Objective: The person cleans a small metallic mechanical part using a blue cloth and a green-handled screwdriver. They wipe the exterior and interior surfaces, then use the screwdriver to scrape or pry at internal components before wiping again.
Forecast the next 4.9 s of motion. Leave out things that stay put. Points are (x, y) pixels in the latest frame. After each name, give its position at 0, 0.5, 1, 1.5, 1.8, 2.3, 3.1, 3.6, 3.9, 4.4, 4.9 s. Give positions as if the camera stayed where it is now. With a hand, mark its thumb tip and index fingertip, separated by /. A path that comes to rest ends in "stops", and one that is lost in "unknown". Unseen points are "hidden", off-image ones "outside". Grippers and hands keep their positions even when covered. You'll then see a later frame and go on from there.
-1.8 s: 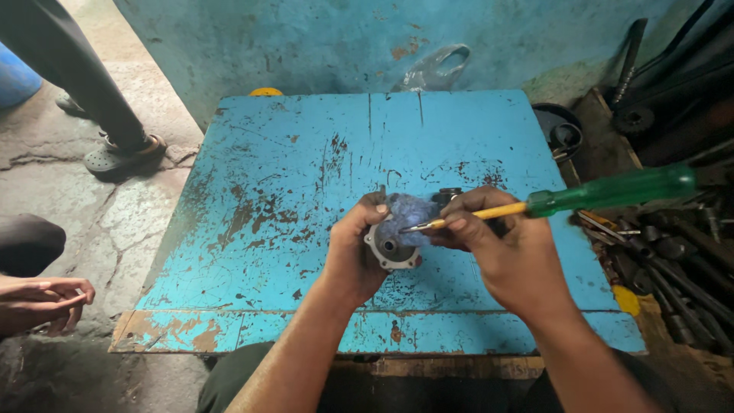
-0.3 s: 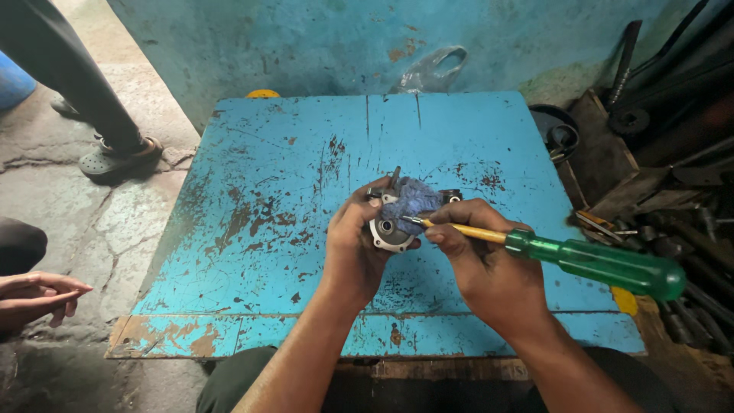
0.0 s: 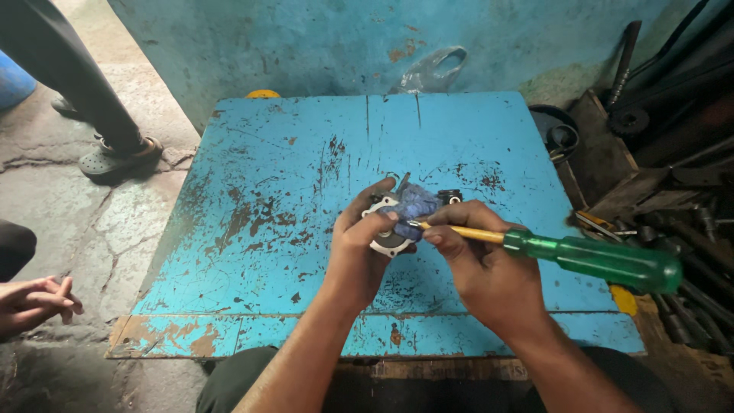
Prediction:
silver metal housing: (388, 226) (386, 227) (385, 223) (395, 222) (396, 222) (395, 218) (398, 213) (385, 211) (390, 213) (385, 231) (373, 235)
blue cloth: (414, 208) (412, 205) (412, 208) (417, 212) (419, 211) (421, 210) (426, 212) (412, 207) (414, 210) (408, 205) (399, 215)
green-handled screwdriver: (529, 244) (526, 246) (561, 227) (543, 235) (535, 229) (544, 230) (555, 249) (536, 252) (530, 241) (508, 273) (479, 294)
left hand: (387, 212)/(395, 180) (385, 217)/(400, 179) (388, 220)/(389, 178) (390, 239)/(400, 171) (400, 239)/(396, 172) (392, 230)/(390, 168) (404, 224)/(402, 175) (388, 224)/(385, 172) (404, 236)/(395, 172) (368, 206)/(376, 193) (346, 192)/(381, 191)
right hand: (428, 233)/(430, 226) (427, 235)/(429, 230) (465, 215)/(462, 211) (438, 227)/(443, 222) (438, 222)/(443, 221) (442, 220)/(447, 216) (463, 219)/(461, 223) (437, 230)/(440, 225) (434, 227)/(437, 221) (415, 238)/(412, 224) (393, 260)/(387, 242)

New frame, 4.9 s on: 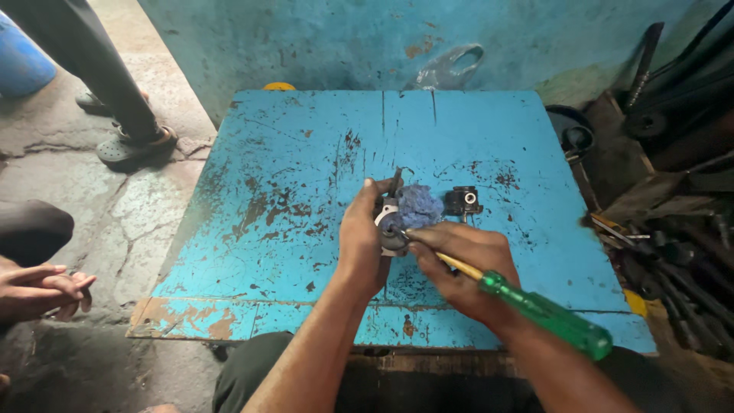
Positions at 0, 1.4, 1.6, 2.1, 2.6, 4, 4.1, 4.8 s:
silver metal housing: (391, 226) (410, 203) (404, 201) (405, 199) (402, 197) (398, 237) (396, 240) (405, 219)
blue cloth: (419, 206) (436, 198) (433, 199) (434, 194) (430, 191) (420, 231) (417, 236) (432, 210)
green-handled screwdriver: (498, 286) (564, 241) (563, 246) (558, 254) (536, 258) (499, 286) (495, 290) (533, 272)
left hand: (366, 184)/(399, 184) (418, 223)/(406, 166) (412, 225)/(400, 169) (411, 222)/(402, 166) (408, 218)/(399, 167) (387, 193)/(410, 220) (391, 199)/(408, 229) (383, 195)/(397, 185)
right hand: (413, 250)/(408, 232) (470, 206)/(458, 220) (467, 210)/(456, 212) (463, 216)/(451, 217) (438, 232)/(436, 216) (424, 262)/(418, 239) (419, 268)/(413, 245) (431, 238)/(433, 239)

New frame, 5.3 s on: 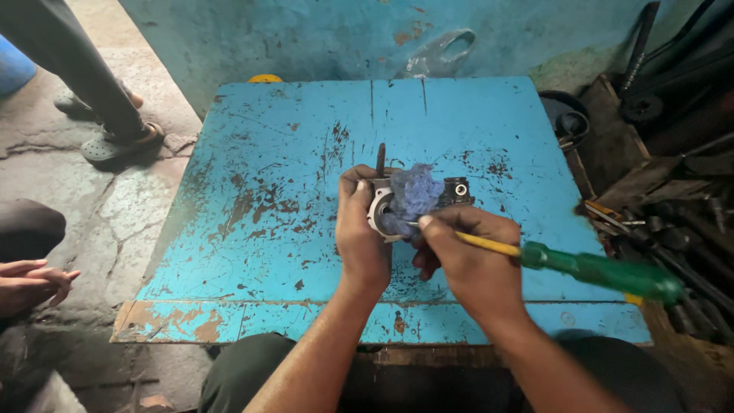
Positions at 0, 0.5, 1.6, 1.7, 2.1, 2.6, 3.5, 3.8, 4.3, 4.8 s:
silver metal housing: (388, 209) (383, 210) (402, 218) (403, 218) (404, 220) (407, 220) (395, 218) (392, 217) (395, 220) (398, 218)
blue cloth: (415, 194) (414, 196) (424, 201) (427, 200) (425, 200) (430, 198) (429, 211) (424, 202) stops
green-handled screwdriver: (536, 256) (572, 314) (454, 307) (452, 302) (451, 297) (445, 294) (592, 266) (541, 276) (514, 284) (510, 284)
left hand: (361, 186)/(376, 175) (356, 180)/(372, 173) (382, 190)/(398, 182) (384, 191)/(399, 183) (386, 193)/(402, 186) (392, 195)/(405, 191) (374, 186)/(395, 184) (367, 184)/(386, 181) (375, 185)/(393, 185) (376, 187)/(393, 187)
right hand: (428, 221)/(419, 230) (453, 229)/(440, 219) (413, 240)/(408, 223) (411, 239)/(411, 219) (409, 236)/(409, 222) (412, 236)/(415, 225) (487, 194)/(461, 195) (431, 242)/(429, 231) (413, 249)/(410, 241) (413, 237)/(409, 231)

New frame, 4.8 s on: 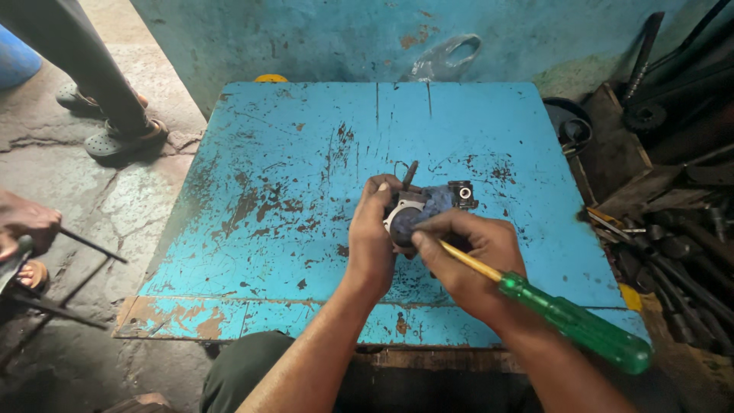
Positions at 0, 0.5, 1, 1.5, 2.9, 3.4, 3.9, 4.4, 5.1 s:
silver metal housing: (403, 220) (400, 221) (390, 218) (381, 215) (401, 214) (426, 191) (426, 198) (438, 201) (434, 191)
blue cloth: (434, 205) (437, 212) (448, 191) (428, 211) (433, 222) (471, 209) (436, 232) (441, 224) (425, 212)
green-handled screwdriver: (514, 287) (577, 278) (524, 257) (584, 206) (502, 265) (600, 245) (520, 282) (483, 279) (498, 287)
left hand: (381, 188)/(399, 189) (375, 187)/(396, 186) (360, 182)/(384, 181) (351, 176)/(373, 177) (377, 182)/(390, 183) (407, 187)/(417, 177) (391, 181)/(425, 183) (458, 238)/(445, 186) (432, 217)/(419, 163)
right hand: (418, 239)/(415, 233) (454, 237)/(446, 230) (479, 188)/(471, 178) (530, 162)/(488, 222) (437, 220)/(450, 204) (508, 194)/(524, 174) (449, 227)/(468, 210) (454, 211)/(463, 202) (455, 213)/(457, 203)

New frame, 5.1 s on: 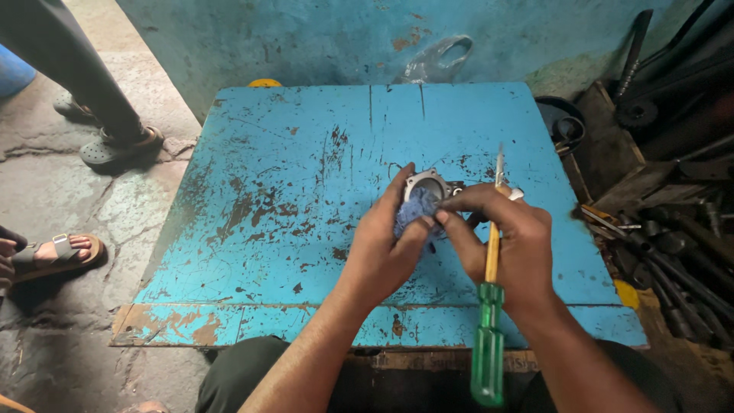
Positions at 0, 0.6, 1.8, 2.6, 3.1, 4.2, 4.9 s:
silver metal housing: (425, 193) (413, 194) (417, 203) (398, 234) (418, 196) (417, 198) (411, 196)
blue cloth: (416, 215) (413, 213) (411, 218) (397, 248) (415, 210) (410, 208) (402, 206)
green-handled screwdriver: (491, 288) (564, 282) (541, 255) (487, 263) (545, 222) (521, 263) (527, 264)
left hand: (424, 219)/(410, 165) (413, 206)/(407, 173) (413, 209)/(411, 180) (406, 235)/(412, 241) (416, 200)/(403, 177) (412, 203)/(405, 177) (406, 198)/(402, 176)
right hand: (446, 215)/(448, 205) (515, 189)/(477, 161) (449, 208)/(443, 213) (412, 251)/(408, 247) (461, 192)/(447, 196) (444, 213)/(435, 200) (441, 218)/(430, 206)

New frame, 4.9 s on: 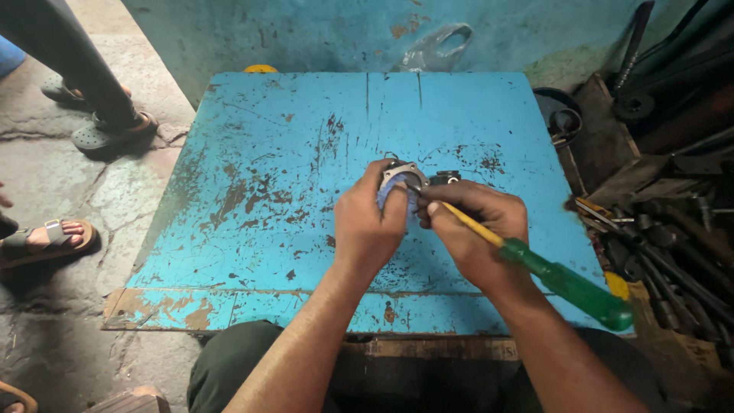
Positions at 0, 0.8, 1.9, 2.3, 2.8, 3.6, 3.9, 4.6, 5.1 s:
silver metal housing: (404, 182) (415, 191) (416, 191) (423, 193) (419, 191) (413, 196) (413, 200) (392, 183) (405, 191)
blue cloth: (395, 193) (403, 200) (406, 201) (412, 203) (413, 210) (404, 209) (407, 213) (414, 203) (405, 203)
green-handled screwdriver: (516, 251) (506, 280) (516, 282) (535, 303) (536, 291) (540, 281) (565, 236) (643, 294) (521, 290)
left hand: (398, 185)/(395, 162) (409, 189)/(410, 169) (413, 193)/(414, 175) (417, 193)/(417, 174) (418, 199)/(419, 177) (423, 213)/(406, 181) (433, 216)/(403, 181) (429, 213)/(393, 165) (425, 216)/(410, 172)
right hand: (433, 205)/(422, 193) (440, 220)/(435, 204) (453, 219)/(444, 205) (457, 223)/(447, 213) (456, 224)/(445, 210) (451, 214)/(442, 212) (466, 207)/(446, 211) (543, 219)/(522, 214) (436, 224)/(424, 208)

